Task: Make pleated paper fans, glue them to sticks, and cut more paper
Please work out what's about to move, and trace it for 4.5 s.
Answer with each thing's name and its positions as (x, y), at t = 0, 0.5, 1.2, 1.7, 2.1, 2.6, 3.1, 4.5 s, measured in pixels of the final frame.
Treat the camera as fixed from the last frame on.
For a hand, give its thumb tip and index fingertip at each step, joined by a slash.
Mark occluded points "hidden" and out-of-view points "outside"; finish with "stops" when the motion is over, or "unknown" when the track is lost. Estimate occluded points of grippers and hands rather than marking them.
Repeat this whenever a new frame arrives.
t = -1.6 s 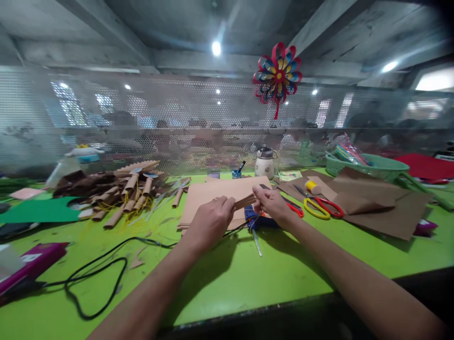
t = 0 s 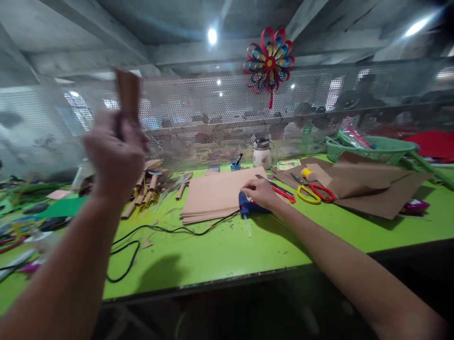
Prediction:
pleated brown paper strip: (129, 106) (204, 184) (199, 187) (188, 182) (193, 185) (210, 187) (215, 194) (205, 187)
yellow string: hidden (176, 229) (197, 189) (210, 164) (215, 179) (222, 200) (231, 225) (230, 224)
left hand: (129, 119)/(136, 125) (209, 184)/(211, 188) (201, 182)/(205, 186) (192, 181)/(195, 183) (195, 183)/(199, 185) (216, 186)/(214, 192) (221, 190)/(221, 199) (210, 184)/(211, 189)
right hand: (240, 190)/(242, 195) (245, 183)/(248, 191) (224, 215)/(224, 216) (218, 154)/(219, 155) unknown

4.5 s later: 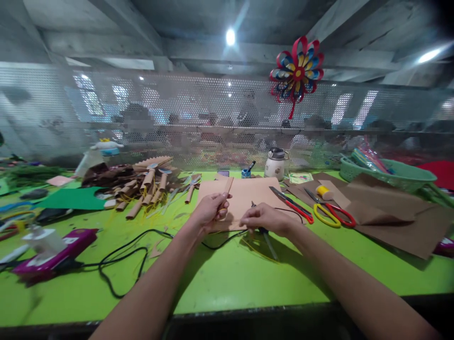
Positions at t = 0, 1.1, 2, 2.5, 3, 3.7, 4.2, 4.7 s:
pleated brown paper strip: (225, 195) (224, 195) (241, 207) (243, 208) (242, 207) (244, 205) (246, 209) (248, 210)
yellow string: (253, 242) (261, 238) (277, 233) (279, 231) (279, 231) (271, 231) (271, 234) (272, 230)
left hand: (230, 194)/(230, 198) (231, 196)/(230, 199) (249, 209)/(242, 217) (247, 212)/(243, 219) (247, 212)/(243, 218) (248, 210)/(245, 216) (250, 213)/(248, 222) (249, 208)/(251, 218)
right hand: (240, 225)/(240, 228) (244, 208)/(246, 217) (255, 196)/(255, 205) (257, 194)/(260, 200) (261, 196)/(263, 201) (260, 199)/(252, 187) (259, 201)/(253, 197) (258, 196)/(258, 200)

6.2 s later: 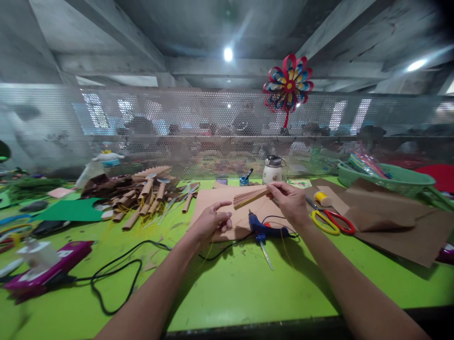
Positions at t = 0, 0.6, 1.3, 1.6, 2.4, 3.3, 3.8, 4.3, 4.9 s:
pleated brown paper strip: (253, 195) (254, 193) (255, 190) (252, 188) (235, 196) (241, 215) (236, 213) stops
yellow string: (273, 212) (274, 210) (273, 203) (281, 227) hidden (244, 249) (238, 252) stops
left hand: (235, 216)/(232, 204) (227, 208)/(230, 200) (203, 199)/(204, 197) (242, 214)/(240, 210) (237, 203)/(237, 199) (242, 211)/(247, 213) (237, 209)/(240, 210) (237, 208)/(239, 208) (243, 212)/(243, 208)
right hand: (269, 186)/(267, 186) (271, 185)/(270, 185) (274, 182)/(273, 184) (273, 183)/(270, 185) (258, 197)/(257, 199) (251, 200)/(250, 206) (242, 214)/(243, 218) (235, 219)/(241, 214) (236, 221)/(239, 211)

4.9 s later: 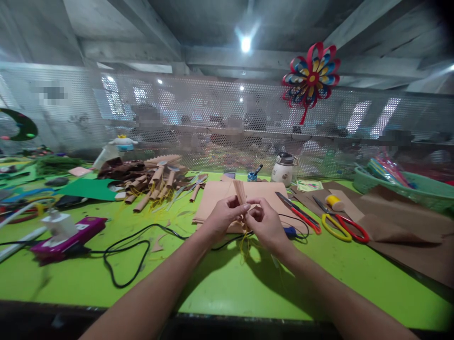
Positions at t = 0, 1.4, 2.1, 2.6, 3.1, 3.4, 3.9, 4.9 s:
pleated brown paper strip: (242, 205) (232, 205) (225, 198) (217, 190) (229, 200) (231, 201) (234, 207) (238, 212)
yellow string: (245, 245) (244, 246) (232, 233) (223, 269) (231, 287) (229, 285) (231, 286) (229, 281)
blue hot glue gun: (289, 232) (289, 232) (289, 232) (289, 232) (263, 220) (266, 221) (277, 204) (272, 210)
left hand: (252, 206)/(251, 203) (238, 198)/(236, 200) (229, 193)/(224, 194) (220, 187)/(217, 187) (235, 197)/(230, 198) (237, 198)/(235, 198) (240, 203)/(237, 203) (243, 208)/(239, 211)
right hand: (243, 214)/(247, 205) (236, 226)/(241, 205) (228, 253)/(237, 267) (250, 291)/(250, 283) (269, 230)/(263, 216) (271, 231)/(266, 222) (282, 214)/(274, 219) (274, 219)/(278, 235)

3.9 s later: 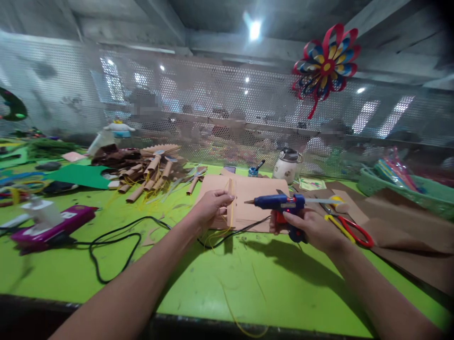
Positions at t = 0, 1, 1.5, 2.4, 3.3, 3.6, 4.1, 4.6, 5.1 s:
pleated brown paper strip: (232, 203) (235, 209) (235, 210) (237, 213) (237, 216) (237, 216) stops
blue hot glue gun: (279, 203) (272, 209) (272, 211) (274, 207) (275, 209) (274, 211) (272, 217) (273, 214) (271, 220)
left hand: (239, 200)/(235, 199) (241, 206)/(237, 208) (242, 206)/(238, 208) (243, 209)/(239, 211) (242, 212)/(240, 213) (241, 213)/(241, 214) (243, 214)/(239, 216) (244, 216)/(239, 218) (245, 215)/(235, 217)
right hand: (284, 215)/(275, 219) (275, 219)/(278, 236) (275, 221)/(285, 239) (277, 217)/(282, 235) (278, 218)/(277, 232) (276, 219)/(278, 236) (275, 226)/(279, 243) (277, 223)/(277, 236) (276, 229)/(278, 246)

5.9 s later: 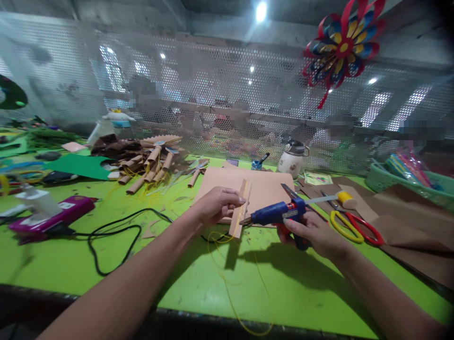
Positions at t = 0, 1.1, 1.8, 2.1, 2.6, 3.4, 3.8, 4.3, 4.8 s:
blue hot glue gun: (278, 213) (280, 213) (279, 214) (279, 219) (279, 218) (280, 212) (282, 222) (281, 208) (285, 204)
right hand: (283, 224)/(281, 238) (286, 224)/(287, 239) (284, 226)/(287, 242) (285, 230)/(289, 247) (286, 229)/(289, 245) (286, 225)/(286, 240) (292, 233)/(288, 245) (285, 219)/(285, 234) (288, 216)/(289, 231)

